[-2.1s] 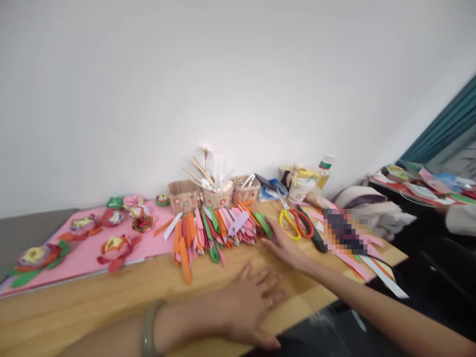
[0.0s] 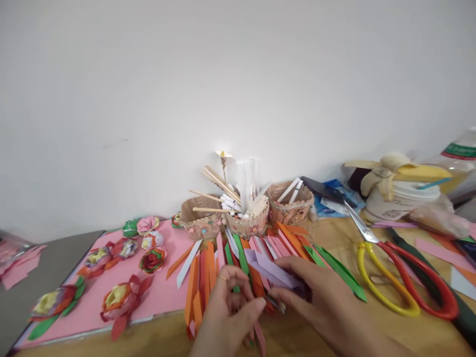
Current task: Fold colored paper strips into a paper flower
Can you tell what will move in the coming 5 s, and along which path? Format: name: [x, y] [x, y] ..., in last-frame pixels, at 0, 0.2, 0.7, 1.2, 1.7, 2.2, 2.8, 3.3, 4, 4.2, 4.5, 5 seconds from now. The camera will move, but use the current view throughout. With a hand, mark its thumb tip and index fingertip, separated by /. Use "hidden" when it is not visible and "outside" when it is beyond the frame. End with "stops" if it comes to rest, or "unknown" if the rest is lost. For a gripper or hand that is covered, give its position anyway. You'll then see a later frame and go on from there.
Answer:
lavender folded paper strip: [272, 271] [257, 285] [250, 293] [264, 323] [259, 287] [251, 262] [257, 269] [263, 275] hidden hidden hidden hidden
pink folded paper strip: hidden hidden [289, 264] [289, 264] [289, 264] [288, 262] [253, 268] stops
right hand: [273, 288]/[269, 278] [250, 301]/[251, 308] [252, 301]/[253, 321] [294, 277]/[301, 279] [302, 266]/[293, 270] [295, 267]/[293, 278] unknown

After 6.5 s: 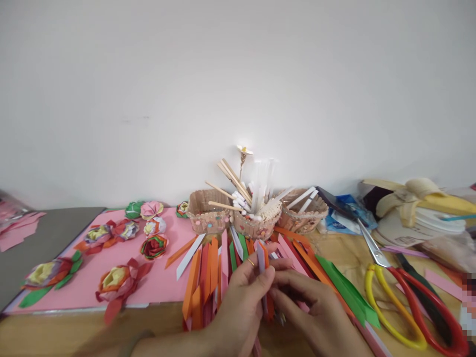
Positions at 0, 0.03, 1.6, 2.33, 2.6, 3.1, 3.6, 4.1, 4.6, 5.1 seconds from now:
lavender folded paper strip: [261, 273] [261, 272] [277, 279] [278, 283] hidden hidden hidden hidden hidden hidden
orange folded paper strip: [267, 273] [267, 272] hidden [281, 275] [289, 280] [292, 281] [279, 279] [282, 286] [278, 285] [283, 300]
red folded paper strip: hidden hidden hidden hidden [310, 268] [304, 262] [325, 271] [288, 287] [284, 288] [288, 300]
left hand: [279, 263]/[278, 249] [279, 263]/[278, 250] [286, 276]/[286, 257] [294, 283]/[289, 296] [292, 279]/[292, 275] [291, 280]/[291, 273] [282, 272]/[277, 264] [283, 278]/[273, 270] [275, 285]/[270, 272] [285, 286]/[299, 288]
right hand: [270, 288]/[256, 285] [270, 288]/[256, 285] [282, 296]/[282, 304] [291, 307]/[284, 304] [332, 261]/[319, 260] [314, 270]/[312, 277] [329, 265]/[321, 268] [287, 289]/[282, 303] [273, 308]/[294, 339] unknown

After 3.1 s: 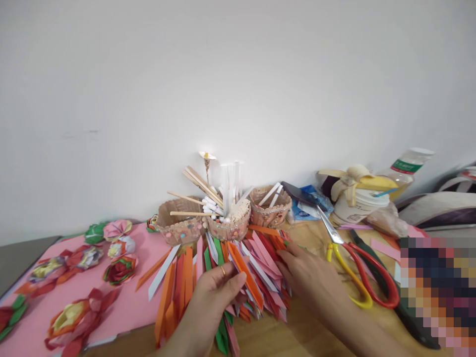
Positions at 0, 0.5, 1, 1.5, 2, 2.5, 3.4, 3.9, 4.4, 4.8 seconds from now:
orange folded paper strip: [245, 275] [239, 274] [245, 278] [243, 278] [243, 290] [247, 309] outside outside stops
red folded paper strip: [272, 253] [283, 257] [248, 280] [246, 282] [244, 293] [251, 327] outside outside outside outside
left hand: [253, 273]/[257, 266] [245, 267]/[244, 260] [246, 272]/[240, 267] [243, 281]/[239, 269] [246, 280]/[261, 278] [253, 294]/[262, 305] outside outside outside outside
right hand: [283, 258]/[283, 265] [289, 252]/[286, 255] [252, 282]/[251, 296] [239, 303]/[260, 328] unknown

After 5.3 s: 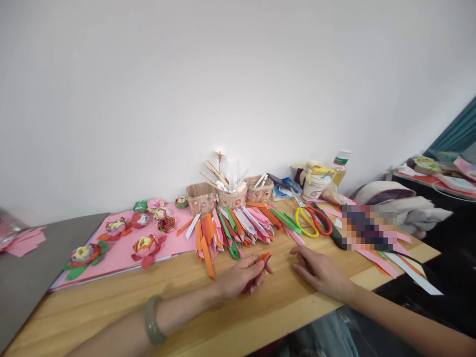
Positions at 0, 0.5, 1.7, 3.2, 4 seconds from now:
orange folded paper strip: [263, 260] [259, 256] [245, 254] [241, 249] [241, 248]
red folded paper strip: [260, 269] [258, 264] [246, 258] [242, 253] [241, 252]
left hand: [268, 261]/[270, 274] [264, 258]/[267, 269] [248, 243]/[252, 257] [248, 238]/[253, 250] [246, 240]/[251, 250]

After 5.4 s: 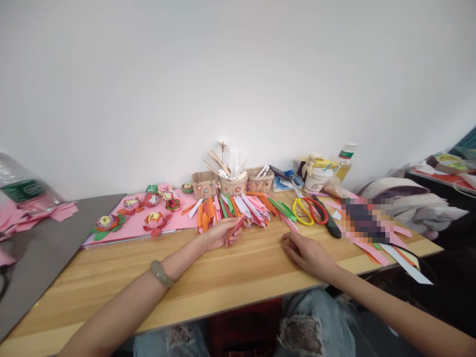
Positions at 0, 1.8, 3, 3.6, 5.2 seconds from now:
orange folded paper strip: [235, 229] [243, 221] [304, 116] [293, 98] [362, 101]
red folded paper strip: [235, 232] [243, 223] [313, 117] [302, 95] [372, 100]
left hand: [242, 219]/[247, 228] [248, 215]/[251, 229] [331, 74]/[319, 109] [301, 77]/[289, 82] [375, 62]/[359, 95]

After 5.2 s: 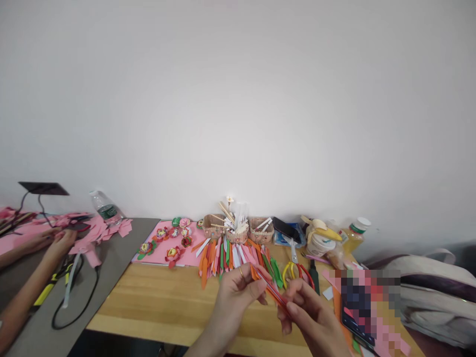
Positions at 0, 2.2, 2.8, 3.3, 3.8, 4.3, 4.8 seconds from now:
orange folded paper strip: [268, 288] hidden hidden hidden [258, 263] [251, 237] hidden
red folded paper strip: [273, 291] hidden hidden [269, 296] [262, 267] [254, 238] [255, 251]

